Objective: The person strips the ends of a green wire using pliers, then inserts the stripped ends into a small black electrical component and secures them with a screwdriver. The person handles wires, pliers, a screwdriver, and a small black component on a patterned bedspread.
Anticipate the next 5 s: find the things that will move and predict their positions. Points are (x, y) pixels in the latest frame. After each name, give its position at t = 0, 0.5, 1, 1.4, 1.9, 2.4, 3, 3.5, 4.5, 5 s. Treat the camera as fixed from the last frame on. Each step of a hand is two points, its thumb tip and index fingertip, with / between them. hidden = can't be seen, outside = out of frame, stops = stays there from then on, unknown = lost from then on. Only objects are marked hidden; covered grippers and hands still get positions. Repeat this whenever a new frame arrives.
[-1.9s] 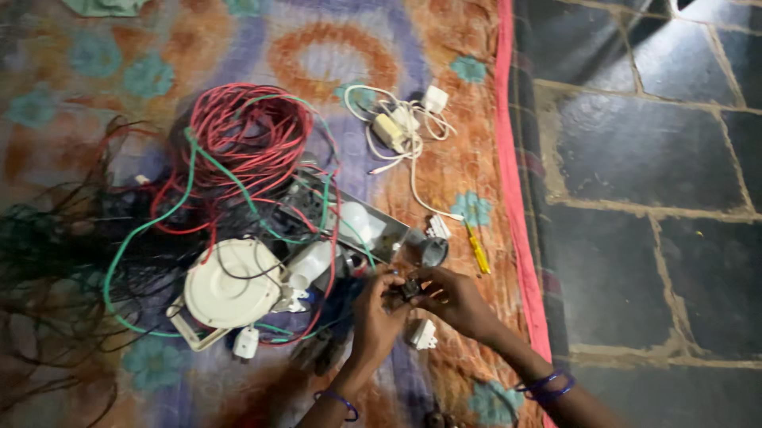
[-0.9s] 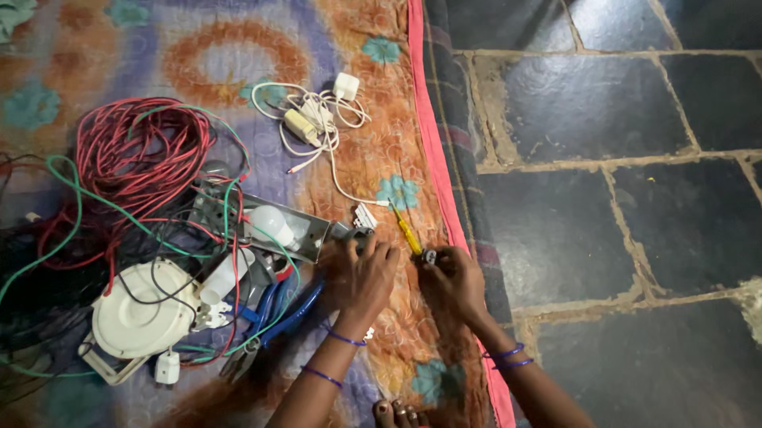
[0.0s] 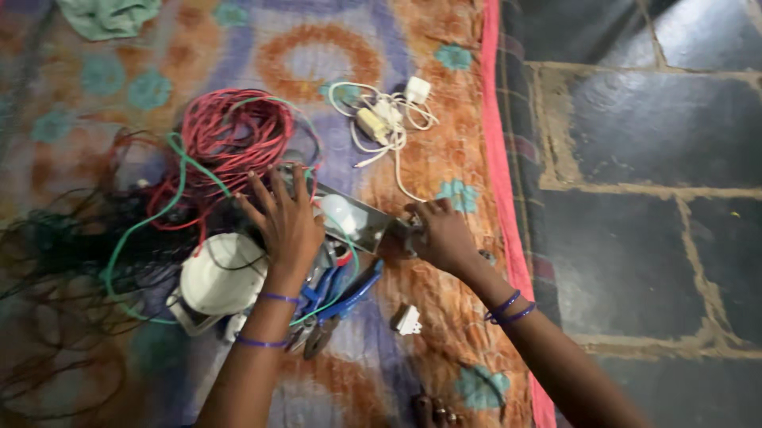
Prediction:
green and red twisted wire: (202, 170) (202, 170) (202, 170) (202, 170) (317, 170) (346, 166) (383, 179) (416, 210) (496, 175) (439, 277)
grey round bulb holder base: (401, 235) (417, 219) (411, 221) (418, 221) stops
left hand: (320, 214)/(297, 169) (293, 205)/(275, 170) (265, 161)/(248, 124) (263, 166)/(259, 158) (263, 171)/(254, 157) (286, 160)/(269, 144) (364, 191)/(364, 184) (399, 224)/(396, 214) (314, 224)/(313, 215) (369, 228)/(384, 210)
right hand: (417, 238)/(410, 209) (420, 212)/(422, 203) (397, 204)/(397, 194) (345, 170)/(333, 148) (333, 167)/(329, 165) (374, 160)/(366, 156) (418, 176)/(418, 150) (458, 178)/(456, 164) (713, 116)/(719, 85) (475, 166)/(467, 155)

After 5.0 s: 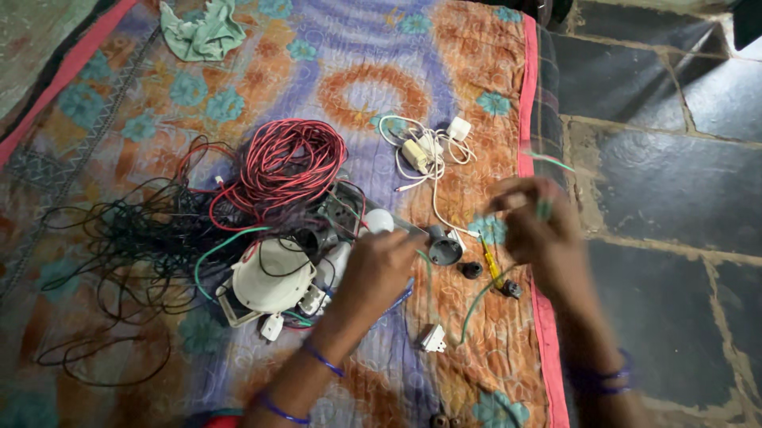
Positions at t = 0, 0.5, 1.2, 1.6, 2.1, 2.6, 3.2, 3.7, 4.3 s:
green and red twisted wire: (482, 291) (408, 240) (455, 172) (491, 179) (505, 166) (487, 140) (465, 112) (532, 117) (593, 78)
left hand: (410, 249)/(425, 234) (437, 275)/(428, 240) (363, 262)/(364, 253) (323, 241)/(322, 229) (287, 252)/(280, 195) (356, 298)/(358, 273) (427, 188)/(427, 175) (398, 191)/(401, 181) (357, 166)/(364, 173)
right hand: (513, 201)/(506, 191) (431, 254)/(427, 258) (525, 217)/(518, 232) (686, 182)/(673, 189) (711, 177)/(701, 188) (662, 145)/(651, 159) (451, 194)/(452, 151) (618, 128)/(647, 102) (666, 112)/(672, 104)

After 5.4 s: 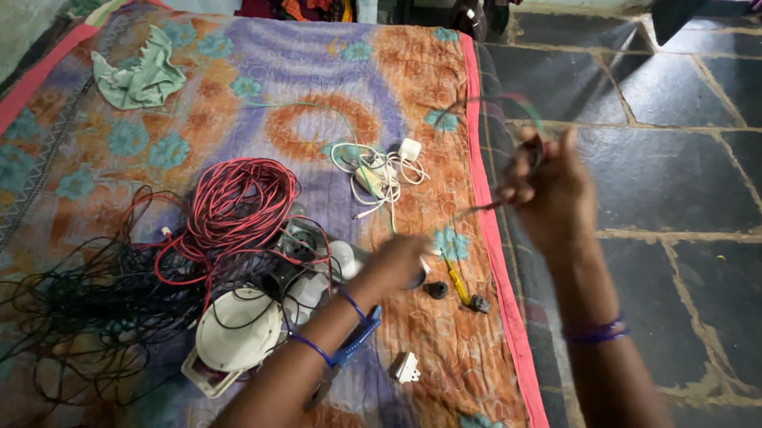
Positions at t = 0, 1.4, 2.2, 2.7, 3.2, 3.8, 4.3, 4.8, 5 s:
green and red twisted wire: (476, 208) (451, 294) (467, 301) (471, 298) (470, 285) (463, 302) (468, 297) (455, 295) (396, 279)
left hand: (426, 258)/(432, 246) (452, 279)/(459, 282) (473, 306)/(467, 300) (476, 287)/(479, 290) (463, 274)/(461, 279) (464, 292)/(463, 294) (463, 294)/(456, 292) (447, 287)/(443, 288) (392, 274)/(389, 276)
right hand: (574, 129)/(527, 139) (434, 344)/(429, 326) (477, 293)/(476, 297) (490, 286)/(484, 285) (492, 287)/(488, 285) (545, 270)/(540, 273) (484, 301)/(480, 287) (474, 279)/(475, 269) (480, 278)/(478, 277)

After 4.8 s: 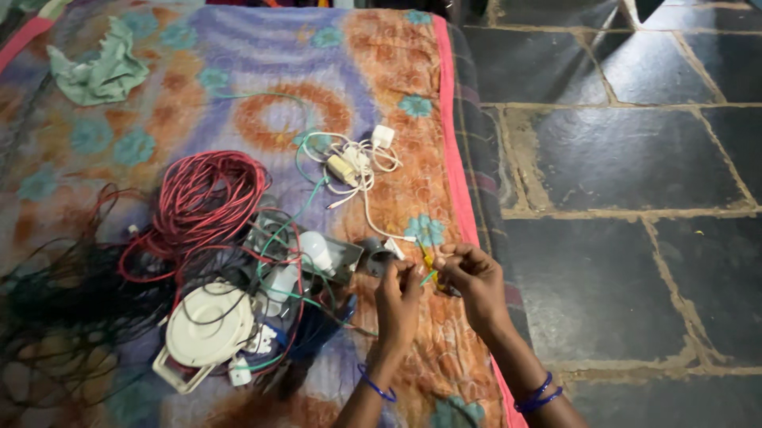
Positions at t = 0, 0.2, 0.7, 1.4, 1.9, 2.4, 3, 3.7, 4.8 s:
green and red twisted wire: (426, 277) (368, 262) (333, 231) (320, 200) (272, 234) (287, 234) (293, 224) (294, 225) (297, 219)
blue-handled silver pliers: (293, 333) (293, 333) (309, 340) (337, 353) (429, 268) (435, 269) (466, 270) (477, 287) (489, 286)
left hand: (419, 269)/(415, 270) (363, 257)/(361, 259) (326, 222)/(326, 226) (317, 189)/(320, 195) (413, 255)/(416, 257) (418, 257)/(418, 262) (426, 250)/(422, 254) (424, 242)/(429, 243) (440, 255)/(442, 252)
right hand: (445, 261)/(446, 251) (450, 259)/(448, 259) (339, 350)/(324, 330) (382, 354)/(371, 342) (435, 298)/(440, 283) (447, 295)/(436, 297) (461, 331)/(454, 293) (467, 329)/(474, 301) (475, 316)/(488, 306)

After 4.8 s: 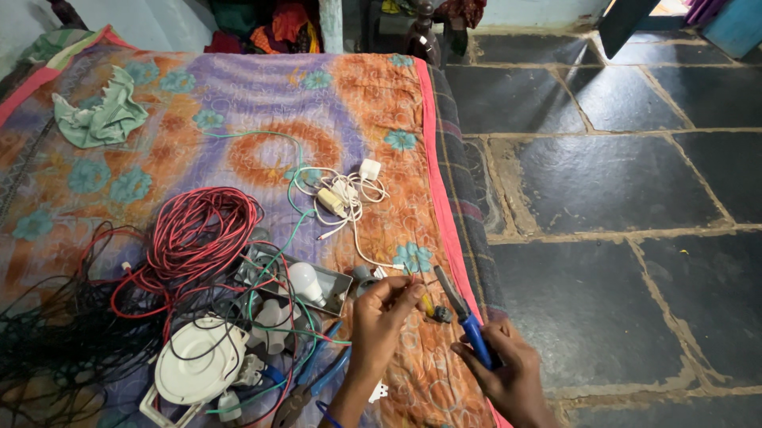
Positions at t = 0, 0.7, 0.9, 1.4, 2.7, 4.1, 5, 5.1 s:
green and red twisted wire: (277, 262) (280, 263) (280, 264) (278, 264) (265, 268) stops
blue-handled silver pliers: (467, 319) (462, 317) (464, 318) (468, 319) (498, 306) (462, 314) (468, 330) (468, 334)
left hand: (417, 289)/(420, 287) (416, 286)/(423, 288) (416, 287)/(421, 293) (416, 288)/(419, 286) (378, 291)/(379, 292) (396, 302)/(397, 303) stops
right hand: (456, 350)/(468, 339) (457, 358)/(466, 334) (462, 355)/(472, 332) (470, 355)/(481, 341) (494, 339)/(503, 322) (487, 331)/(488, 320) (484, 367)/(492, 355) (488, 376)/(493, 368)

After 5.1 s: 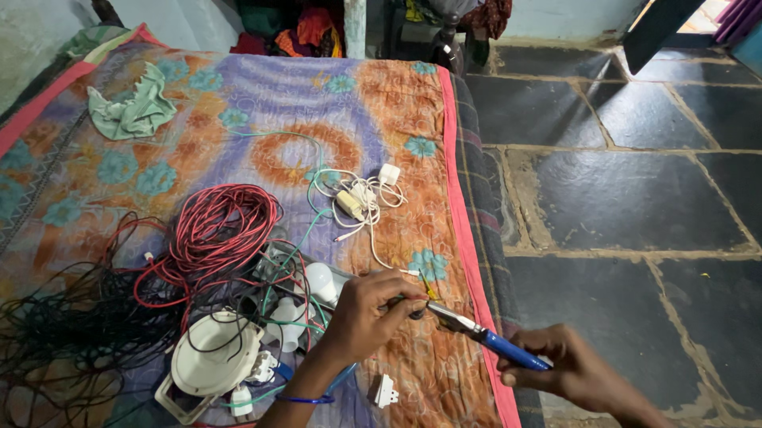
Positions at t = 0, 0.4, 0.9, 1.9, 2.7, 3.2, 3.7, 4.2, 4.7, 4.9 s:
blue-handled silver pliers: (486, 338) (478, 337) (493, 313) (491, 318) (491, 340) (514, 302) (491, 316) stops
left hand: (416, 301)/(418, 297) (418, 295)/(417, 292) (421, 290)/(425, 291) (421, 295)/(425, 295) (411, 305)/(416, 299) (392, 285)/(398, 282) (416, 303)/(423, 299) (421, 310)/(425, 309) (421, 310)/(424, 311) (422, 310)/(420, 311)
right hand: (505, 380)/(510, 373) (499, 382)/(498, 379) (505, 339)/(508, 321) (525, 347)/(524, 335) (533, 381)/(528, 383) (520, 339)/(528, 318) (525, 331)/(520, 322) (534, 335)/(524, 326) (544, 340)/(532, 326) (547, 344)/(533, 329)

